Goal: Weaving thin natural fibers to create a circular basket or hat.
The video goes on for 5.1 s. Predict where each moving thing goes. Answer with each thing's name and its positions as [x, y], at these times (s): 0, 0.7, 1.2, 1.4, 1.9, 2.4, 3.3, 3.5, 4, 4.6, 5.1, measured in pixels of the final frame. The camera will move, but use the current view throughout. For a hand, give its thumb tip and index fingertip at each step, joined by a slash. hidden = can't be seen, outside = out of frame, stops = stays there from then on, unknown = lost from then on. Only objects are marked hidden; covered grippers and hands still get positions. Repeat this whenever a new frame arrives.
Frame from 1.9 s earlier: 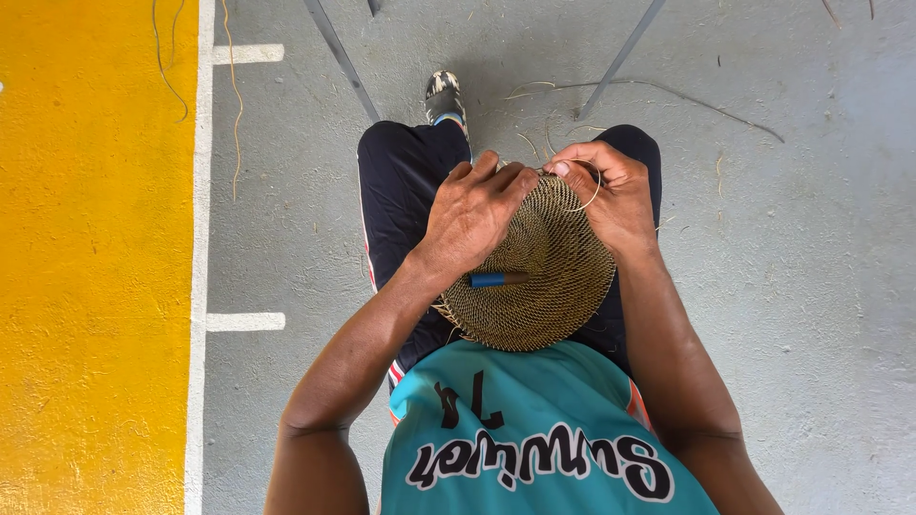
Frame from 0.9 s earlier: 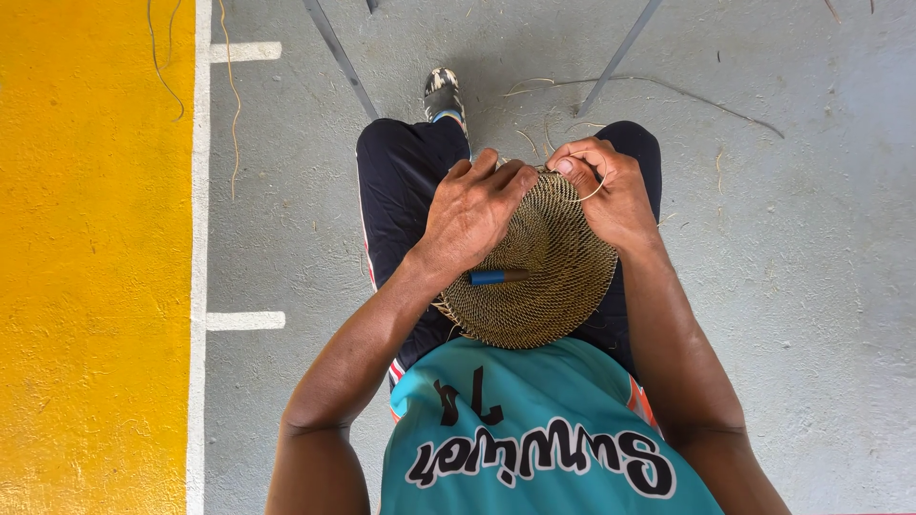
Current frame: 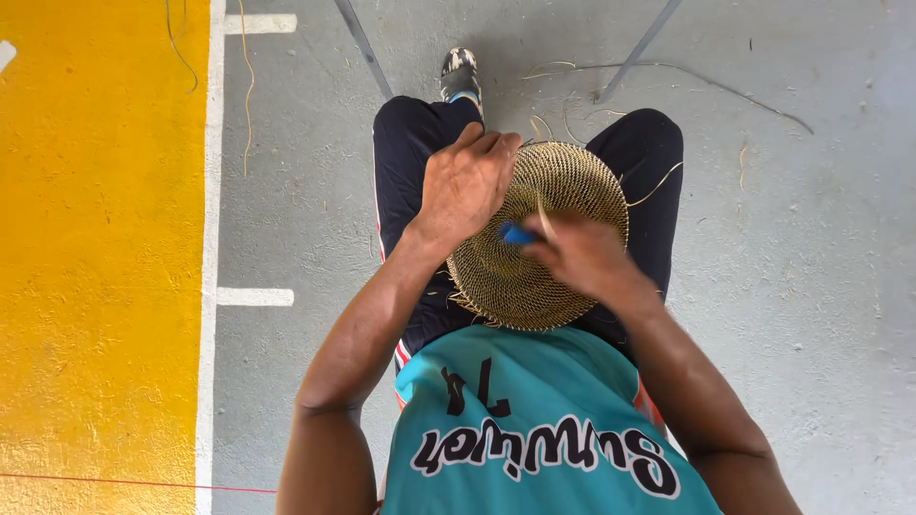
blue-handled awl: [527, 237] [635, 100] [626, 102] [613, 96] [655, 83] [622, 104] [612, 104] [604, 105] [606, 104] [595, 100] [585, 103]
left hand: [512, 153]/[510, 146] [529, 186]/[539, 155] [528, 188]/[539, 158] [532, 191]/[544, 161] [529, 191]/[543, 158] [528, 194]/[545, 162] [532, 186]/[530, 172] [535, 189]/[534, 173] [536, 188]/[534, 172] [524, 183]/[539, 141] [525, 183]/[535, 154]
right hand: [527, 254]/[531, 234] [623, 108]/[615, 97] [622, 117]/[594, 109] [606, 115]/[581, 118] [646, 99]/[623, 92] [614, 119]/[591, 110] [605, 119]/[581, 112] [593, 121]/[575, 115] [596, 118]/[576, 112] [586, 115]/[567, 109] [572, 122]/[556, 113]

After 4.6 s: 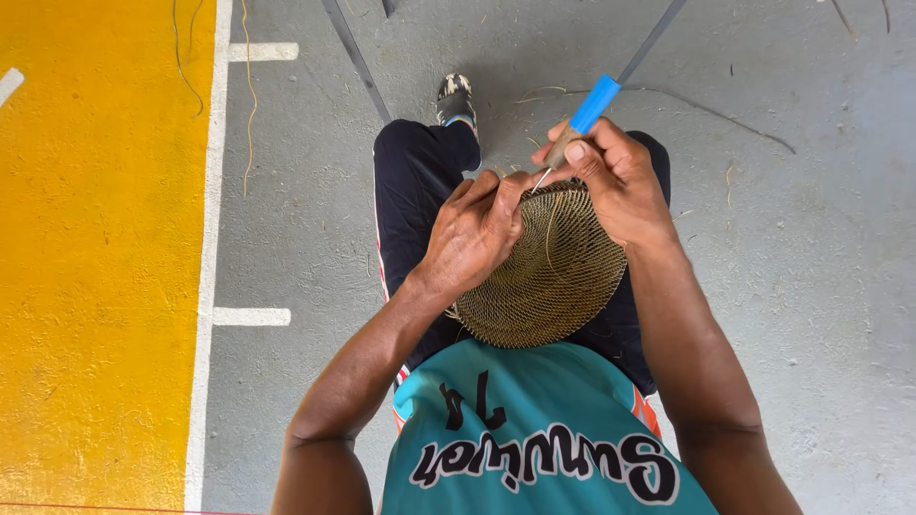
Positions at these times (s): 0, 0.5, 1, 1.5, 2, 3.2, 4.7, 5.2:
blue-handled awl: [578, 130] [569, 133] [558, 136] [565, 133] [554, 137] [605, 189] [520, 304] [520, 304]
pale weaving fiber strand: [548, 250] [548, 250] [548, 250] [548, 250] [548, 250] [548, 250] [658, 161] [596, 188]
left hand: [513, 206]/[526, 167] [514, 206]/[523, 179] [514, 211]/[517, 180] [513, 209]/[520, 186] [515, 212]/[518, 190] [509, 188]/[509, 176] [525, 193]/[524, 183] [509, 179]/[505, 176]
right hand: [571, 143]/[552, 137] [557, 150]/[542, 141] [548, 151]/[536, 144] [558, 145]/[540, 139] [545, 154]/[531, 150] [603, 197]/[597, 199] [574, 178]/[571, 181] [625, 149]/[642, 148]

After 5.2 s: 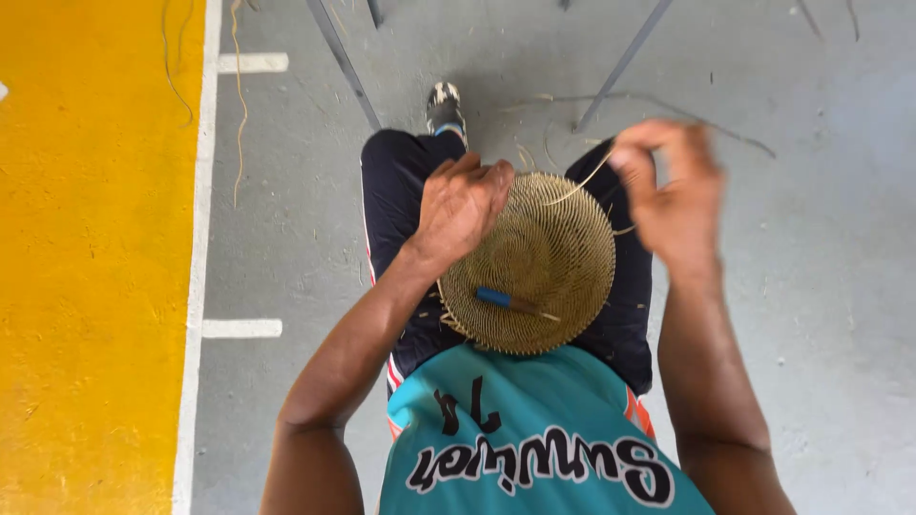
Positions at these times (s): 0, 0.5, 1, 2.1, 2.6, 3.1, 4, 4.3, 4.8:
pale weaving fiber strand: [588, 177] [566, 167] [571, 167] [536, 161] [536, 233] [538, 174] [542, 181] [544, 177] [531, 179]
right hand: [614, 149]/[630, 147] [586, 125]/[606, 99] [539, 158]/[543, 149] [522, 193]/[529, 194] [557, 252]/[545, 260] [531, 154]/[531, 144] [518, 175]/[518, 174] [521, 176]/[516, 176] [530, 195]/[531, 155]

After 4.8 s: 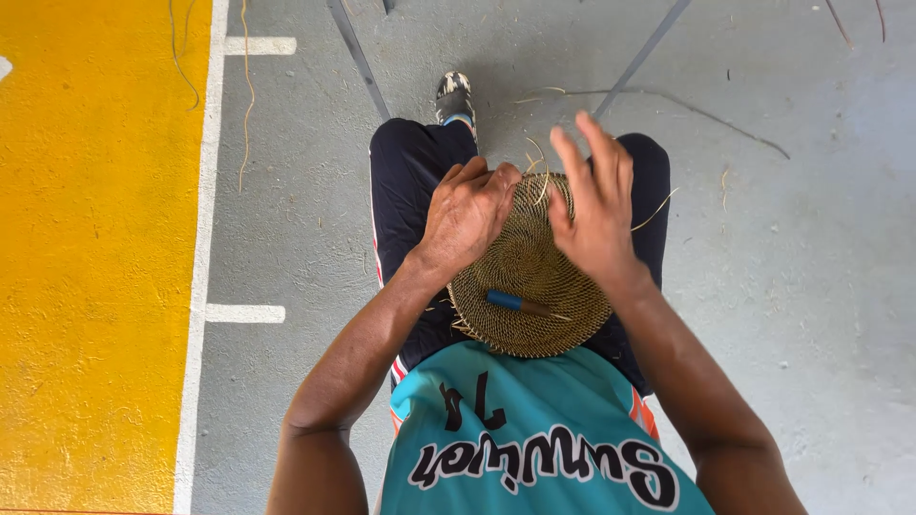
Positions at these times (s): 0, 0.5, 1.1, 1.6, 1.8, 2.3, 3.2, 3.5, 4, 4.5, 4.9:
round woven fiber basket: [535, 265] [539, 266] [540, 262] [548, 215] [534, 139] [529, 204] [517, 204] [517, 199] [521, 192] stops
blue-handled awl: [524, 305] [524, 305] [524, 305] [532, 257] [475, 173] [552, 213] stops
pale weaving fiber strand: [545, 179] [539, 160] [529, 292] [563, 287] [580, 284] [631, 276] stops
left hand: [510, 188]/[512, 179] [515, 187]/[510, 183] [484, 187]/[476, 187] [510, 142]/[492, 106] [502, 171]/[484, 145] [542, 305]/[553, 278] [545, 292]/[550, 279] [563, 289]/[549, 280] [589, 276]/[575, 265] [586, 272]/[572, 267] [588, 267]/[571, 260]
right hand: [543, 195]/[546, 154] [529, 189]/[535, 183] [537, 322]/[534, 300] [585, 149]/[582, 129] [616, 160]/[623, 124] [595, 291]/[594, 261] [602, 168]/[605, 171] [601, 164]/[611, 152] [655, 203]/[643, 213] [648, 221]/[633, 231] [664, 232]/[650, 231]

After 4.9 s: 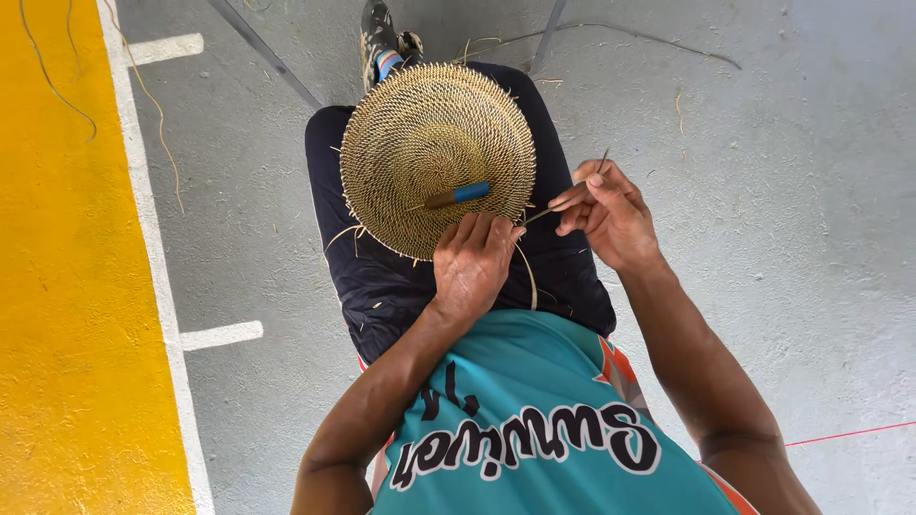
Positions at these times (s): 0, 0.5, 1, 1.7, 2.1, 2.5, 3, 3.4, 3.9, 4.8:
dark fiber strand: [571, 195] [572, 189] [579, 188] [553, 193] [562, 177] [565, 188] [566, 179] [565, 184] [553, 169] [553, 176]
left hand: [523, 231]/[503, 228] [522, 244]/[503, 241] [519, 245]/[503, 239] [516, 241]/[499, 240] [516, 240]/[499, 239] [513, 241]/[503, 238] [520, 242]/[506, 240] [520, 243]/[499, 237] [514, 243]/[498, 239] [507, 243]/[506, 233]
right hand: [596, 178]/[582, 179] [567, 196]/[557, 187] [582, 191]/[568, 169] [583, 155]/[569, 143] [559, 180]/[545, 180] [556, 202]/[538, 184] [556, 192]/[543, 192] [565, 169]/[553, 173] [540, 195]/[527, 196] [536, 205]/[524, 189]

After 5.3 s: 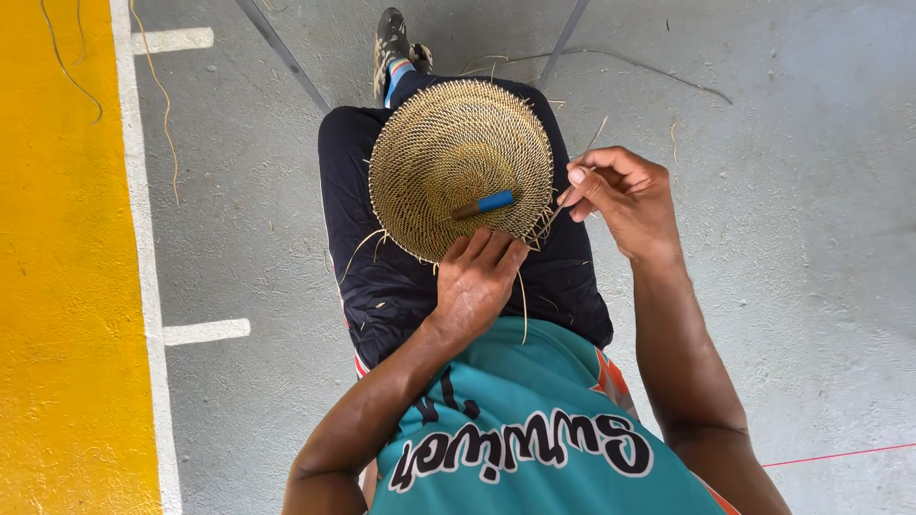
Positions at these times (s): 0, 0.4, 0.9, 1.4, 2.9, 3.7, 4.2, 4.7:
round woven fiber basket: [461, 173] [462, 175] [460, 176] [459, 172] [468, 242] [470, 245] [473, 256] [480, 245]
pale weaving fiber strand: [524, 303] [524, 303] [524, 303] [507, 288] [479, 240] [479, 240] [548, 168] [511, 177]
dark fiber strand: [570, 190] [582, 198] [581, 198] [570, 165] hidden hidden hidden hidden
left hand: [516, 256]/[519, 246] [518, 260]/[521, 248] [522, 264]/[524, 252] [523, 243]/[512, 228] [446, 144]/[439, 139] [460, 177]/[457, 163] [462, 186]/[468, 167] [450, 165]/[462, 145]
right hand: [576, 171]/[570, 168] [584, 176]/[573, 170] [593, 161]/[592, 154] [602, 179]/[586, 180] [502, 154]/[500, 135] [507, 180]/[514, 164] [490, 181]/[496, 177] [530, 113]/[549, 82]

